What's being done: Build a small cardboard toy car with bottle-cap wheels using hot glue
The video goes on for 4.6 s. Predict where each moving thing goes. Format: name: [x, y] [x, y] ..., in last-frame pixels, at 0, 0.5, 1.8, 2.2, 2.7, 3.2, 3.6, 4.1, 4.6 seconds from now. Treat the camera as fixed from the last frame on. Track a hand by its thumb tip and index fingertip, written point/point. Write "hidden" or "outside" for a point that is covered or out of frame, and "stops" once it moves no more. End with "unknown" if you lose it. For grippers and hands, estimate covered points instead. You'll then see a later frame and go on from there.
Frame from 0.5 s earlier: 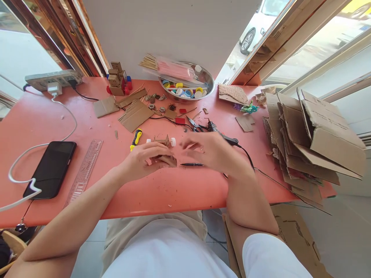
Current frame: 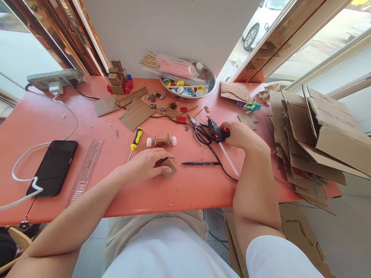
black hot glue gun: [218, 131] [194, 125] [181, 134] [181, 135] [181, 136] [181, 138] [182, 139] [186, 133] [191, 129]
left hand: [168, 168]/[174, 160] [157, 150]/[154, 152] [156, 146]/[158, 138] stops
right hand: [228, 138]/[218, 134] [181, 133]/[186, 140] [167, 138]/[174, 145] [167, 139]/[175, 146] [168, 141]/[173, 144] [168, 142]/[179, 147] [169, 144]/[183, 149] [171, 141]/[183, 146] [177, 136]/[187, 142]

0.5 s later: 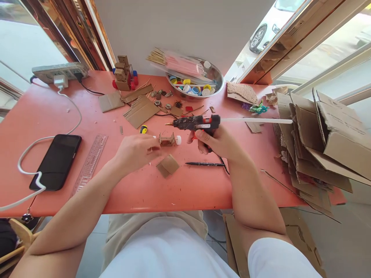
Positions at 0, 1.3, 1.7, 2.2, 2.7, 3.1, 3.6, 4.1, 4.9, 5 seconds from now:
black hot glue gun: [202, 124] [187, 133] [187, 134] [187, 135] [187, 137] [188, 138] [193, 133] [198, 129] stops
left hand: [160, 149]/[157, 150] [160, 144]/[161, 136] stops
right hand: [188, 132]/[192, 140] [172, 137]/[178, 144] [172, 138]/[179, 145] [173, 139]/[177, 143] [174, 141]/[183, 147] [174, 143]/[187, 148] [177, 140]/[188, 145] [182, 135]/[192, 141] [187, 136]/[190, 140] [186, 136]/[190, 140]

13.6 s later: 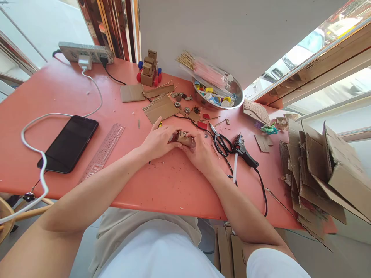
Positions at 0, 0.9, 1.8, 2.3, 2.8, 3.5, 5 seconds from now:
cardboard chassis with white bottle-cap wheels: [181, 137] [181, 138] [181, 138] [181, 139] [176, 138] [182, 138] [189, 144]
folded cardboard piece with black lettering: [185, 139] [183, 138] [183, 138] [182, 139] [178, 136] [179, 136] [183, 142]
left hand: [178, 142]/[180, 133] [177, 144]/[183, 133] [175, 143]/[180, 135] [174, 144]/[177, 136] [171, 141]/[174, 133] [183, 148]/[178, 128] [187, 152]/[185, 133]
right hand: [177, 144]/[181, 137] [183, 145]/[178, 126] [179, 145]/[177, 129] [175, 144]/[177, 134] [175, 142]/[174, 132] [176, 144]/[181, 126] [185, 155]/[183, 132]

